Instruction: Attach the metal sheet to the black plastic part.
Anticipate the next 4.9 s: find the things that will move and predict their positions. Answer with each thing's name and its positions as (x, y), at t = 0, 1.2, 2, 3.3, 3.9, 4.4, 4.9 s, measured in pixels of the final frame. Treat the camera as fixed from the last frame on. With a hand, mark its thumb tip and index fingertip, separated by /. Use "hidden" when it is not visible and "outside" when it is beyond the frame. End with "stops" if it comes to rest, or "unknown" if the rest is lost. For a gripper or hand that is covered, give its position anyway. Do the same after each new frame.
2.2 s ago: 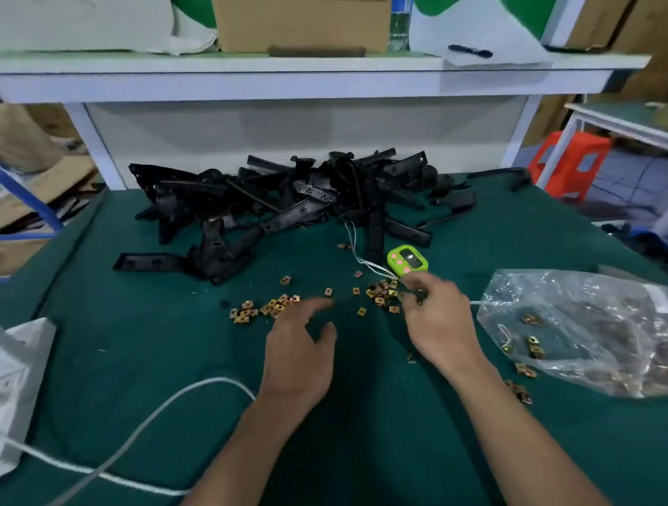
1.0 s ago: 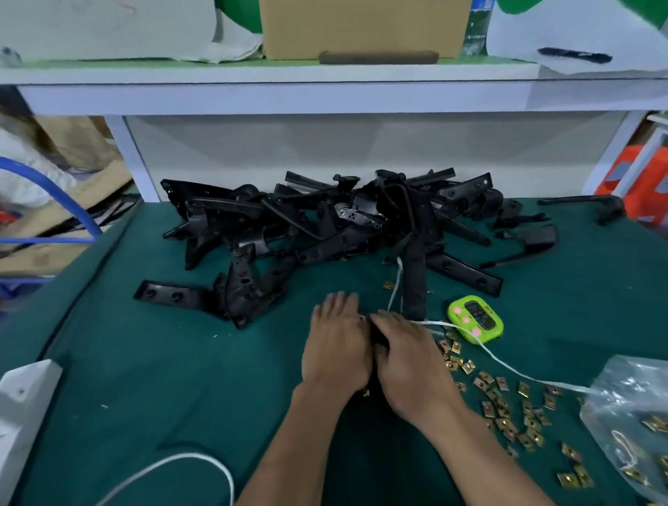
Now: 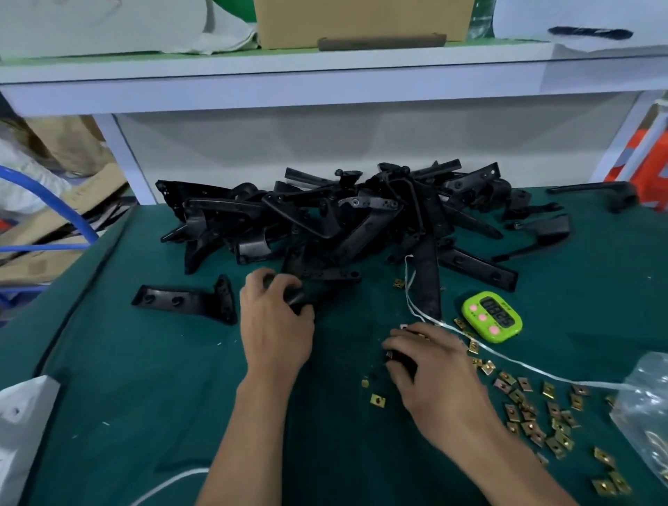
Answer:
black plastic angled bracket: (311, 287) (371, 318) (416, 347) (404, 376) (405, 374) (404, 376) (404, 387)
curved black plastic bracket: (297, 263) (305, 306) stops
pile of small brass clips: (409, 344) (427, 370) stops
small brass metal clip: hidden hidden hidden (378, 353) (386, 372) (386, 366) (383, 378)
left hand: (303, 304)/(295, 276) (357, 337)/(358, 325) (357, 355)/(367, 354) (385, 362)/(389, 353) (386, 358)/(378, 366) (387, 369)/(399, 351) (381, 383)/(386, 354)
right hand: (387, 364)/(380, 347) (388, 347)/(381, 349) (402, 373)/(415, 356) (430, 382)/(412, 386) (430, 392)/(408, 384) (426, 389)/(411, 387) (434, 389)/(412, 398)

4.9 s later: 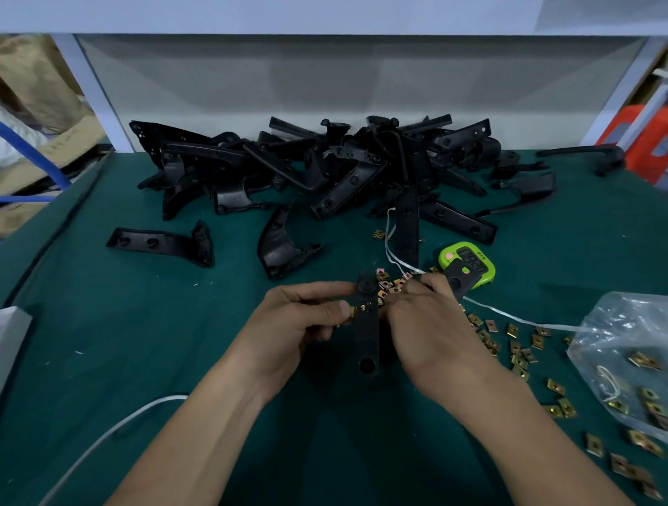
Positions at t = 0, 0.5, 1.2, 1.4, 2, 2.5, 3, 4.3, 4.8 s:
black plastic angled bracket: (376, 326) (374, 330) (368, 323) (374, 322) (354, 330) (351, 329) (362, 315) (364, 332) (362, 337)
small brass metal clip: (353, 311) (357, 312) (361, 302) (367, 297) (345, 306) (341, 304) hidden (345, 311) (359, 316)
left hand: (350, 314)/(357, 290) (358, 313)/(362, 289) (351, 291)/(368, 297) (356, 298)/(378, 299) (343, 300)/(348, 312) (337, 301)/(339, 312) (342, 292)/(353, 293) (340, 304)/(339, 293) (353, 310)/(357, 299)
right hand: (404, 327)/(383, 335) (402, 338)/(388, 343) (395, 336)/(384, 339) (397, 328)/(379, 326) (387, 335)/(370, 339) (395, 344)/(371, 337) (389, 339)/(367, 331) (396, 336)/(394, 342) (382, 338)/(388, 343)

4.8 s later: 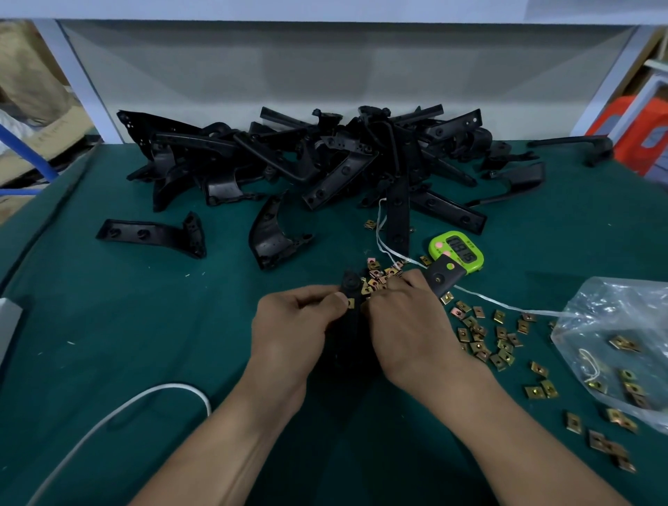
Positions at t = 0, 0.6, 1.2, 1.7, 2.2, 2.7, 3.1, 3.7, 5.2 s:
black plastic angled bracket: (353, 323) (337, 290) (421, 297) (415, 298) (414, 294) (421, 296) (415, 302) (416, 307) outside
small brass metal clip: (350, 304) (373, 296) (395, 289) (387, 287) (386, 281) (394, 284) (385, 295) (390, 305) hidden
small brass metal clip: hidden hidden hidden (355, 290) (371, 304) (387, 324) (392, 333) (409, 341) hidden
left hand: (344, 298)/(347, 287) (310, 266)/(313, 267) (361, 315)/(367, 307) (356, 291)/(354, 296) (367, 312)/(377, 309) (382, 328)/(386, 337) (386, 335)/(390, 345) (411, 346)/(406, 357) outside
right hand: (372, 325)/(378, 330) (401, 256)/(429, 193) (422, 232)/(417, 260) (413, 235)/(409, 260) (414, 236)/(412, 257) (414, 237)/(412, 258) (405, 240)/(401, 265) (399, 249)/(393, 271) outside

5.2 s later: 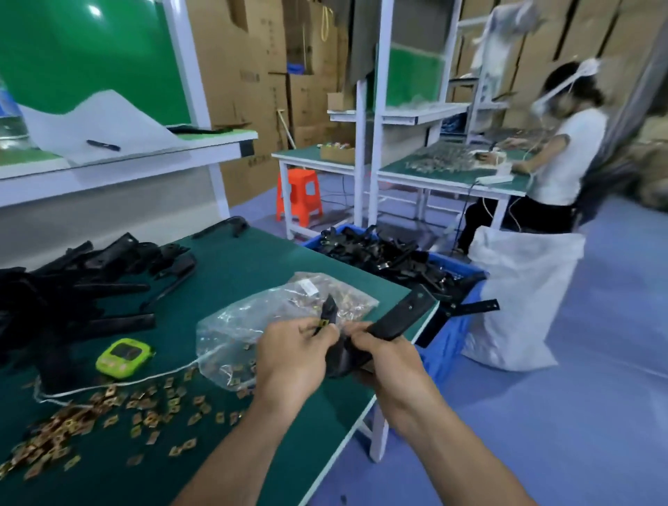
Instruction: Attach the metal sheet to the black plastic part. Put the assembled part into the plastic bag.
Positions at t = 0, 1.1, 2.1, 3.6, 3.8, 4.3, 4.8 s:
black plastic angled bracket: (54, 353) (54, 353) (70, 349) (43, 407) (94, 402) (137, 388) (127, 399)
left hand: (333, 328)/(337, 329) (196, 309)/(206, 300) (63, 445)/(71, 430) (10, 433)/(18, 431) (59, 415)/(66, 409) (79, 449)/(79, 440) (54, 437)/(45, 422)
right hand: (350, 340)/(341, 337) (275, 303)/(263, 304) (41, 348)/(62, 344) (36, 397)/(26, 360) (52, 383)/(58, 366) (110, 354)/(102, 365) (95, 367)/(88, 379)

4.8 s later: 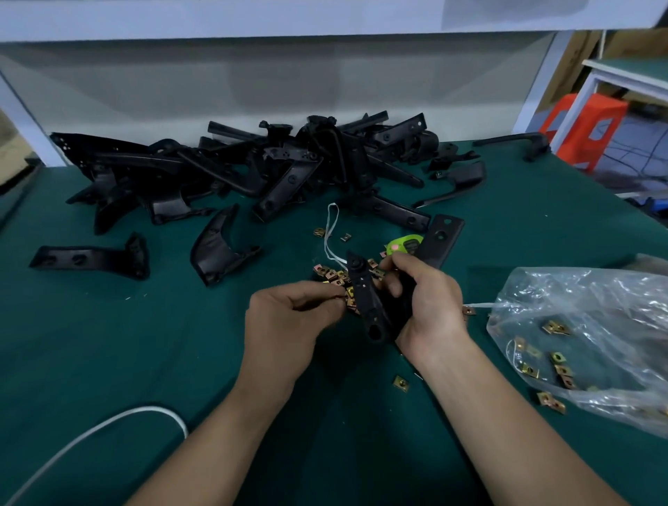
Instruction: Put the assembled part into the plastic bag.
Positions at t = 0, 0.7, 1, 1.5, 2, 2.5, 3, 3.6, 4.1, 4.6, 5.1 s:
black plastic angled bracket: (395, 303) (388, 308) (386, 310) (385, 310) (376, 321) (415, 297) (417, 296) (406, 303) (408, 305) (408, 304) (396, 317)
small brass metal clip: (345, 299) (339, 289) (346, 298) (347, 297) (366, 285) (382, 275) (382, 271) (371, 279) (374, 279) (374, 279) (361, 298)
small brass metal clip: hidden hidden hidden hidden hidden hidden hidden (368, 309) (379, 317) (377, 318) (378, 336)
left hand: (340, 306)/(343, 290) (335, 291)/(336, 283) (340, 300)/(338, 289) (344, 298)/(341, 287) (350, 308)/(352, 291) (390, 346)/(392, 320) (366, 313)/(376, 328) (362, 305)/(368, 295) (379, 319)/(382, 322) (376, 322)/(380, 326) (384, 338)/(376, 346)
right hand: (387, 255)/(384, 267) (381, 257)/(379, 270) (376, 259)/(377, 273) (376, 258)/(379, 273) (372, 267)/(375, 280) (407, 251)/(407, 259) (407, 252)/(408, 259) (396, 252)/(398, 265) (396, 252)/(398, 264) (397, 251)/(398, 266) (385, 258)/(387, 264)

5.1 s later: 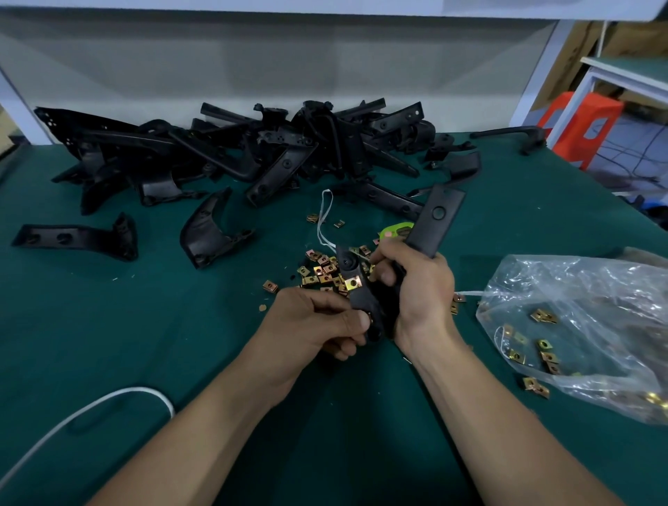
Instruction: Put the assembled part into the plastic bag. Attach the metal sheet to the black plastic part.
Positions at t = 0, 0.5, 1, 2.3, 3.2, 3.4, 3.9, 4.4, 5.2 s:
black plastic angled bracket: (386, 297) (386, 297) (377, 288) (538, 301) hidden hidden hidden hidden hidden
pile of small brass clips: (326, 271) (326, 271) (326, 271) (326, 271) (326, 271) (326, 271) (326, 271) (393, 298) (376, 302)
small brass metal clip: (353, 283) (359, 281) (343, 264) (504, 243) hidden hidden hidden hidden hidden
small brass metal clip: (368, 318) (377, 317) (346, 299) hidden hidden hidden hidden hidden hidden
left hand: (375, 320)/(366, 329) (387, 325)/(364, 329) (370, 302)/(367, 283) (487, 289)/(531, 267) outside outside (368, 251)/(382, 252) (392, 328)/(372, 265) (374, 306)/(366, 257)
right hand: (378, 243)/(380, 250) (370, 245)/(375, 265) (378, 245)/(386, 247) (590, 302)/(562, 293) outside outside (544, 324)/(530, 327) (548, 357)/(520, 341) (393, 307)/(401, 275)

